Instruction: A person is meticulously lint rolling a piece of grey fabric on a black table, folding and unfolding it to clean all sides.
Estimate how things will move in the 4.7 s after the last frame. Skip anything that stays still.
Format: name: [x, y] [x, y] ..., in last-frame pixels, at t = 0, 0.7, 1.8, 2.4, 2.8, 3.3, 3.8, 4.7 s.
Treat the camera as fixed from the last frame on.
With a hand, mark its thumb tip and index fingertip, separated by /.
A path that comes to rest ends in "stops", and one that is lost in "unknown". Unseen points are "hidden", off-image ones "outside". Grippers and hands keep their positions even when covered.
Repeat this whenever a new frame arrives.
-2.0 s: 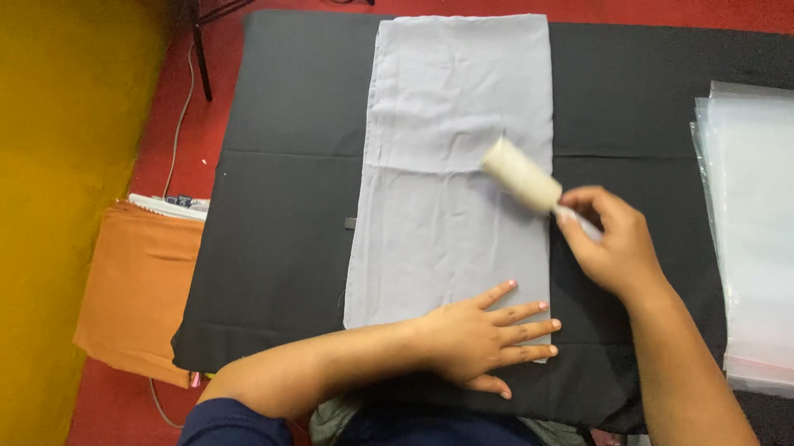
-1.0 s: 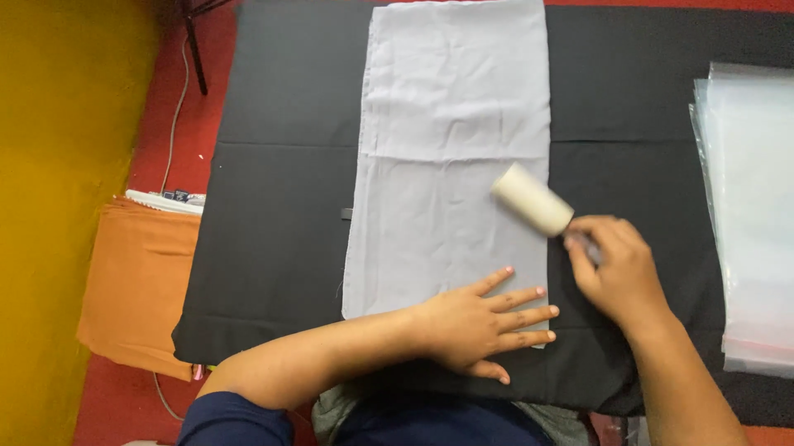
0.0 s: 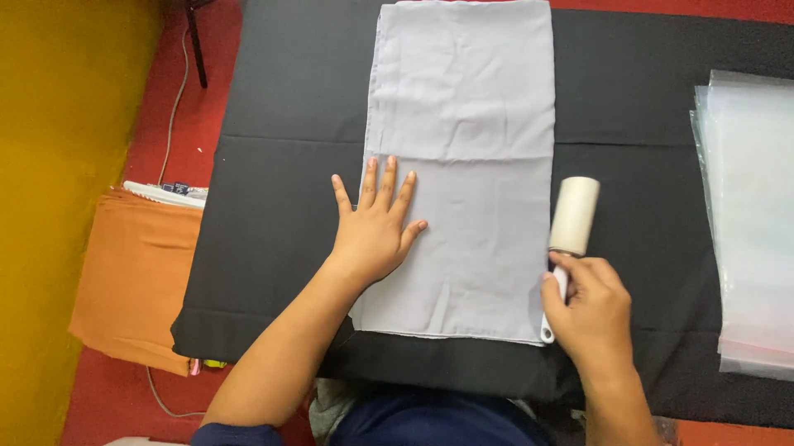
white lint roller: [572, 229] [541, 233] [460, 262] [504, 265] [526, 264] [528, 268] [521, 267] [489, 276]
left hand: [424, 220]/[411, 174] [430, 228]/[415, 177] [434, 302]/[420, 186] [427, 309]/[422, 187] [415, 327]/[419, 199] stops
right hand: [550, 277]/[552, 255] [530, 286]/[526, 263] [457, 319]/[451, 297] [497, 319]/[492, 300] [512, 315]/[509, 296] [515, 318]/[511, 298] [515, 323]/[509, 299] [488, 332]/[481, 312]

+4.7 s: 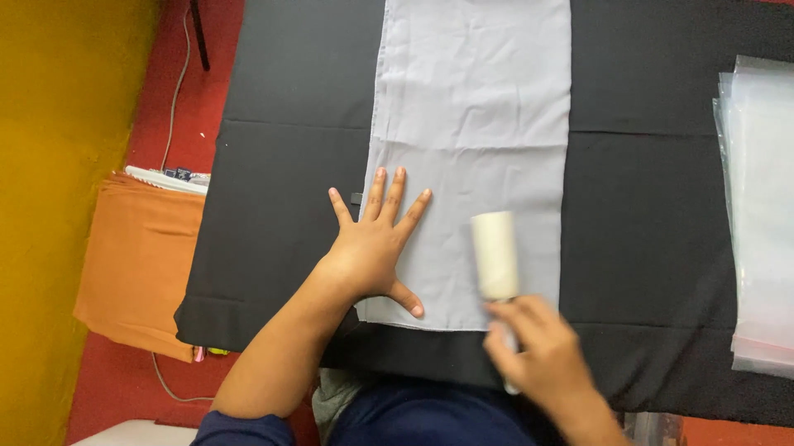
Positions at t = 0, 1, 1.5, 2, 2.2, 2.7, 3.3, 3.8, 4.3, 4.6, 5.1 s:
white lint roller: [498, 270] [524, 331] [495, 272] [441, 274] [425, 316] [392, 333] [399, 316] [394, 365] [409, 246] [407, 180] [441, 163]
left hand: [422, 321]/[427, 191] [426, 227]/[417, 176] [377, 188]/[384, 175] [384, 188]/[385, 169] [377, 187]/[387, 168] [373, 181]/[389, 174] [376, 183]/[387, 173] [374, 182]/[389, 173] [498, 366]/[528, 327] [484, 375]/[526, 322] [489, 376]/[530, 322]
right hand: [496, 326]/[489, 306] [574, 343]/[562, 332] [536, 301]/[530, 284] [489, 299]/[473, 284] [477, 323]/[455, 317] [442, 332]/[422, 334] [458, 320]/[439, 313] [453, 360]/[429, 356] [462, 252]/[442, 247] [453, 191]/[437, 185] [485, 185]/[479, 170]

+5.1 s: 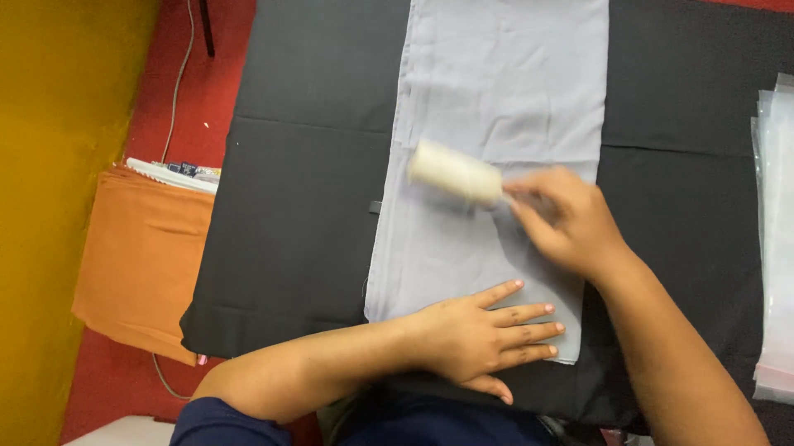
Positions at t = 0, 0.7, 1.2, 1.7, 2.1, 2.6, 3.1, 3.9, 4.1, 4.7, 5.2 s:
white lint roller: [470, 180] [520, 118] [546, 261] [597, 114] [569, 269] [644, 155] [653, 194] stops
light grey fabric: [499, 156] [499, 156] [499, 156] [499, 156] [499, 156] [499, 156] [499, 156] [494, 164] [492, 163] [510, 174] [502, 203]
left hand: [511, 404]/[555, 349] [506, 411]/[559, 353] [561, 402]/[605, 343] [547, 411]/[600, 351] [546, 413]/[601, 351] [550, 416]/[604, 356] [537, 395]/[601, 354] [495, 376]/[487, 329] [466, 330]/[465, 311] [405, 321]/[420, 310] [398, 361]/[412, 358]
right hand: [515, 203]/[509, 188] [559, 147]/[552, 131] [596, 275]/[584, 266] [632, 151]/[628, 133] [617, 290]/[608, 279] [659, 208]/[659, 191] [635, 289]/[621, 276] [578, 330]/[572, 321] [587, 305]/[583, 303] [658, 361]/[634, 349] [652, 371]/[630, 361]

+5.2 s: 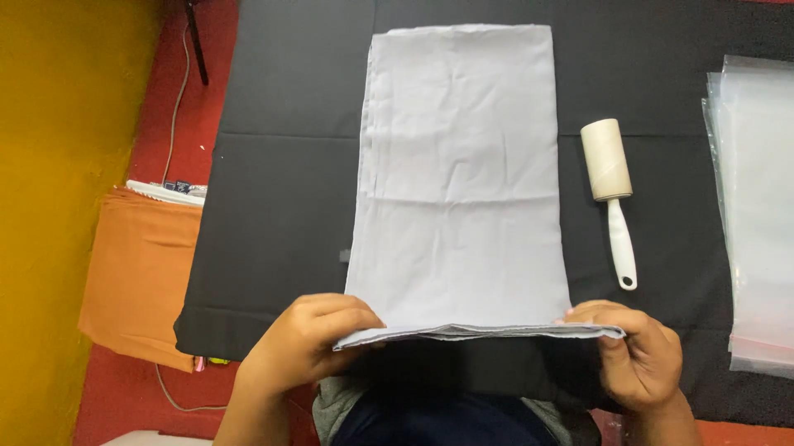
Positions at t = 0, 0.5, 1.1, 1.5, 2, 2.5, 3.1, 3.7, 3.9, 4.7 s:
white lint roller: [608, 175] [608, 175] [608, 175] [608, 175] [608, 175] [608, 175] [528, 220] [481, 261] [548, 249] [461, 268]
light grey fabric: [459, 188] [459, 176] [461, 168] stops
left hand: [367, 338]/[378, 333] [385, 262]/[383, 230] [387, 228]/[384, 199] [390, 215]/[379, 186] [430, 270]/[425, 220] [443, 268]/[431, 218] [442, 265]/[425, 210] [440, 267]/[427, 213] stops
right hand: [606, 334]/[589, 328] [559, 246]/[560, 262] [548, 235]/[560, 213] [550, 235]/[563, 216] [406, 293]/[417, 226] [481, 267]/[497, 215] [537, 303]/[551, 275] [486, 322]/[489, 305] [540, 310]/[547, 292] [471, 327]/[469, 310]

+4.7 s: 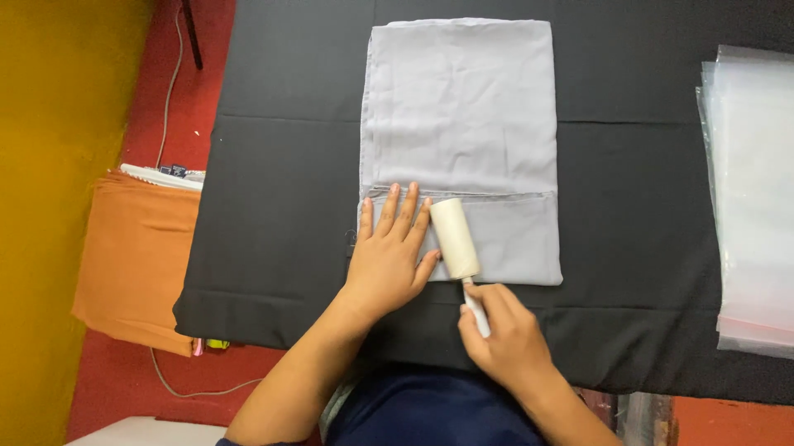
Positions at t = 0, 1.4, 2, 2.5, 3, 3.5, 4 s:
white lint roller: [459, 251] [530, 241] [529, 259] [533, 264] [383, 288] [402, 258] [431, 238]
left hand: [438, 251]/[428, 200] [440, 252]/[429, 200] [441, 251]/[429, 200] [438, 247]/[428, 196] [325, 190]/[351, 165] [294, 186]/[335, 163] [391, 218]/[388, 177]
right hand: [469, 309]/[467, 292] [526, 302]/[537, 287] [524, 317]/[532, 305] [529, 324]/[537, 308] [400, 346]/[396, 330] [407, 318]/[406, 294] [440, 298]/[440, 274]

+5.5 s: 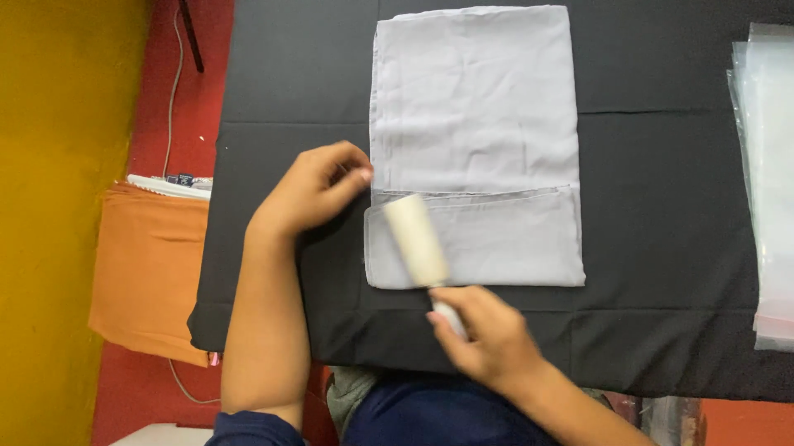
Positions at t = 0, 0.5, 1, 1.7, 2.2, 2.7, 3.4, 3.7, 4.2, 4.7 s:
white lint roller: [422, 254] [567, 187] [441, 258] [478, 256] [460, 271] [493, 267] [496, 284] [592, 255] [606, 254] [534, 250]
left hand: [365, 174]/[367, 176] [401, 213]/[393, 204] [407, 196]/[398, 193] [421, 256]/[404, 239] [436, 263]/[422, 209] stops
right hand: [435, 319]/[434, 294] [556, 244]/[572, 226] [457, 309]/[453, 290] [492, 309]/[487, 293] [476, 320]/[470, 306] [503, 322]/[500, 308] [515, 333]/[509, 322] [594, 312]/[598, 296] [605, 309]/[611, 289] [540, 303]/[542, 290]

